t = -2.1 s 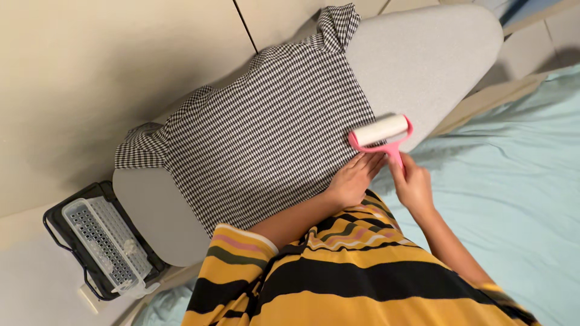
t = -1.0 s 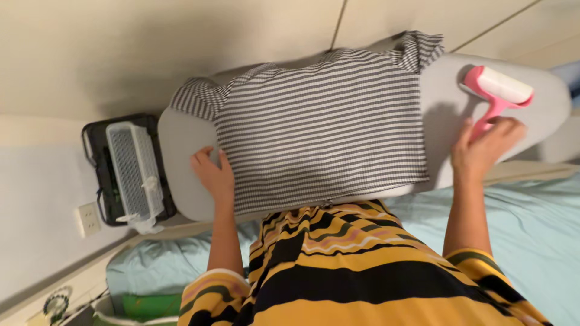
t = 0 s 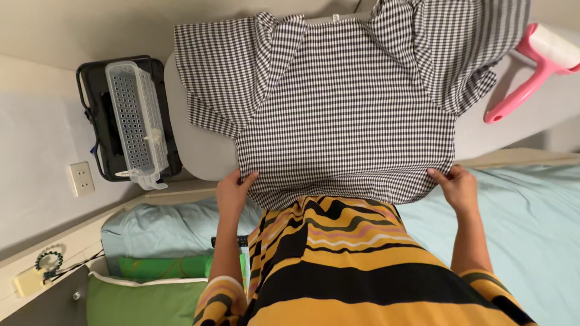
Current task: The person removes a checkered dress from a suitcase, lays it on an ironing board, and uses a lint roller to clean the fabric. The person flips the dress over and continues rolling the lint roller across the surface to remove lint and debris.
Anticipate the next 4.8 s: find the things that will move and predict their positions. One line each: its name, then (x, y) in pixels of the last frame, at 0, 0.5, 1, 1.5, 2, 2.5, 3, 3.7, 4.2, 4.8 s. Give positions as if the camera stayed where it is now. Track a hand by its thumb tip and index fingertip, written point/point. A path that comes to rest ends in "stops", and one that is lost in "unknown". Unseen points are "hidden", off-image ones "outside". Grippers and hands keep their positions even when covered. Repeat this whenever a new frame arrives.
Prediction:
black-and-white checkered dress: (343, 109) (343, 110) (345, 115) (351, 112) (346, 110) (348, 111) (349, 94) (356, 114) (356, 114) (354, 120)
pink lint roller: (544, 62) (544, 62) (520, 81) (568, 121) (539, 29) (546, 25) (574, 53) (324, 171) (315, 178) (281, 61)
left hand: (259, 174)/(239, 185) (190, 123)/(189, 130) (198, 118)/(194, 125) (199, 124)/(175, 125) (275, 84)/(264, 60) (259, 59)/(237, 36) (242, 33)/(227, 20) (256, 131)/(255, 112) (274, 151)/(275, 118) (286, 177)/(274, 131)
right hand: (430, 172)/(445, 179) (513, 96)/(534, 100) (480, 106)/(494, 102) (541, 104)/(550, 106) (489, 54)/(511, 41) (490, 53)/(521, 43) (552, 45)/outside (345, 190)/(341, 203) (329, 198)/(330, 211) (301, 80)/(300, 95)

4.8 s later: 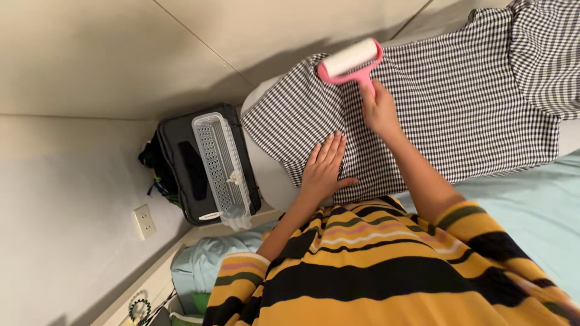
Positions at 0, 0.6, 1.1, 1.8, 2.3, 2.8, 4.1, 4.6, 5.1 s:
black-and-white checkered dress: (430, 113) (437, 110) (439, 108) (433, 102) (425, 107) (427, 106) (417, 108) (424, 103) (433, 99)
pink lint roller: (353, 69) (440, 181) (419, 98) (476, 177) (469, 53) (508, 115) (556, 104) outside outside
left hand: (359, 182)/(342, 139) (385, 182)/(365, 134) (390, 184)/(373, 131) (426, 183)/(399, 131) (424, 193)/(404, 139) (463, 169)/(434, 122) (501, 148)/(499, 95) (501, 150)/(501, 105) (504, 151)/(514, 118)
right hand: (366, 84)/(364, 99) (442, 201)/(440, 210) (426, 118)/(428, 128) (483, 200)/(476, 207) (473, 75)/(470, 89) (513, 145)/(513, 146) (552, 121)/(539, 134) outside outside/(567, 149)

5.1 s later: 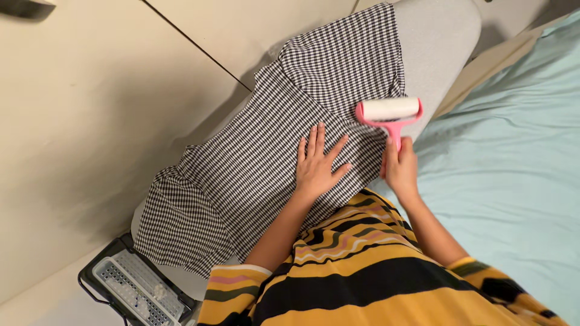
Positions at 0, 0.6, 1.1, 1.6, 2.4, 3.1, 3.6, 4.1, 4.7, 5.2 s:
black-and-white checkered dress: (276, 149) (268, 165) (275, 160) (275, 160) (278, 151) (280, 146) (295, 144) (300, 137) (301, 153) (301, 153)
pink lint roller: (391, 120) (377, 73) (211, 258) (165, 289) (154, 271) (80, 283) (158, 241) (92, 228) (351, 121) (450, 41)
left hand: (352, 165)/(346, 136) (326, 171)/(319, 146) (216, 255)/(211, 268) (224, 259)/(225, 263) (223, 261)/(225, 268) (218, 266)/(219, 273) (206, 232)/(177, 231) (211, 232)/(181, 231) (230, 237)/(208, 232) (324, 228)/(322, 210)
right hand: (391, 137)/(391, 146) (396, 80)/(391, 78) (269, 212)/(272, 205) (220, 231)/(222, 222) (222, 212)/(228, 204) (176, 210)/(185, 207) (240, 193)/(249, 189) (176, 178)/(189, 179) (398, 109)/(391, 115) (463, 42)/(457, 53)

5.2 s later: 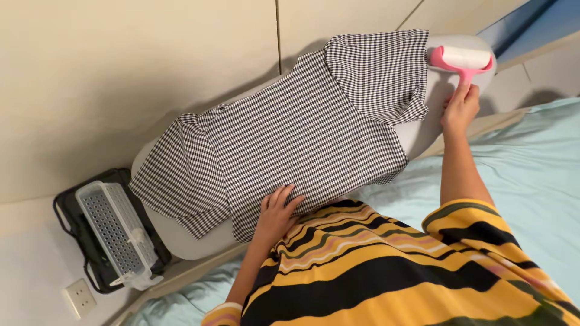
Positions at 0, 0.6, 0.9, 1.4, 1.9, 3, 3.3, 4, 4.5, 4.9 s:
black-and-white checkered dress: (295, 140) (296, 136) (293, 129) (285, 125) (281, 136) (299, 161) (291, 164) (270, 163) (276, 145) (276, 154)
pink lint roller: (463, 67) (463, 68) (431, 88) stops
left hand: (300, 217)/(303, 198) (296, 204)/(295, 200) (257, 165)/(257, 165) (261, 143)/(218, 114) (197, 169)/(180, 151) (248, 176)/(246, 162) (214, 166)/(228, 153) (203, 172)/(219, 160) (268, 162)/(270, 148) (272, 161)/(279, 155)
right hand: (468, 80)/(460, 89) (451, 88)/(456, 88) (406, 105)/(431, 85) (316, 107)/(315, 104) (308, 152)/(303, 126) (321, 136)/(317, 130) (318, 122)/(320, 112) (296, 136)/(290, 135) (307, 161)/(280, 140) (295, 125)/(281, 119)

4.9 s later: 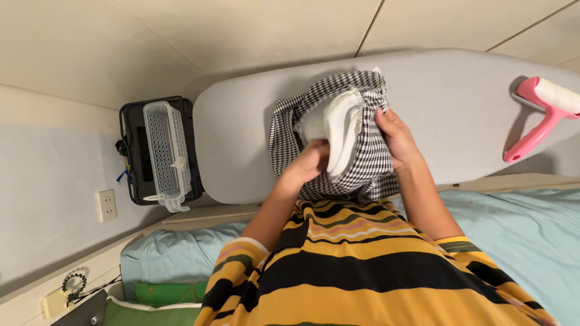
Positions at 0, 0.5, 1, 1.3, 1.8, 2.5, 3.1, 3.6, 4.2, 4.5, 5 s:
black-and-white checkered dress: (337, 136) (342, 134) (336, 131) (336, 131) (316, 136) (328, 128) (314, 137) (332, 132) (316, 135) (323, 127) (338, 120)
left hand: (334, 141)/(341, 138) (258, 109)/(263, 106) (273, 111)/(288, 97) (250, 107)/(242, 93) (219, 120)/(209, 114) (317, 120)/(332, 114) (364, 168)/(375, 176) (295, 96)/(295, 110) (329, 90)/(322, 98) (307, 79)/(313, 72) (289, 121)/(280, 106)
right hand: (380, 109)/(366, 100) (395, 103)/(394, 78) (378, 118)/(381, 83) (386, 110)/(386, 85) (415, 123)/(420, 108) (451, 120)/(454, 135) (382, 116)/(369, 114) (465, 109)/(477, 91) (411, 86)/(391, 92) (432, 85)/(429, 87) (410, 128)/(419, 134)

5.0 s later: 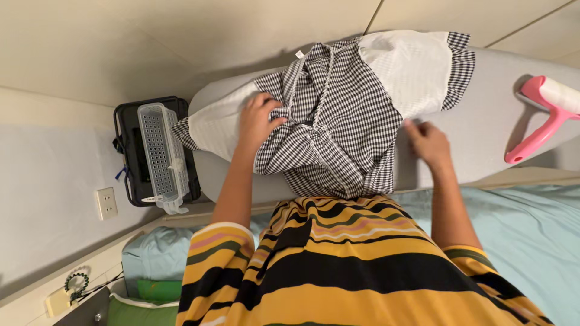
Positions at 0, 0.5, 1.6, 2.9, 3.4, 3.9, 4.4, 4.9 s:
black-and-white checkered dress: (335, 118) (332, 113) (334, 74) (344, 76) (352, 58) (355, 70) (349, 77) (360, 63)
left hand: (285, 118)/(276, 103) (227, 76)/(211, 65) (298, 95)/(283, 87) (230, 91)/(230, 73) (203, 70)/(203, 65) (211, 86)/(207, 83) (209, 100)/(204, 96) (224, 81)/(223, 77)
right hand: (409, 126)/(419, 133) (412, 135)/(412, 141) (404, 80)/(428, 72) (483, 75)/(477, 56) (501, 53)/(515, 45) (487, 67)/(487, 51) (489, 85)/(490, 73) (522, 59)/(511, 44)

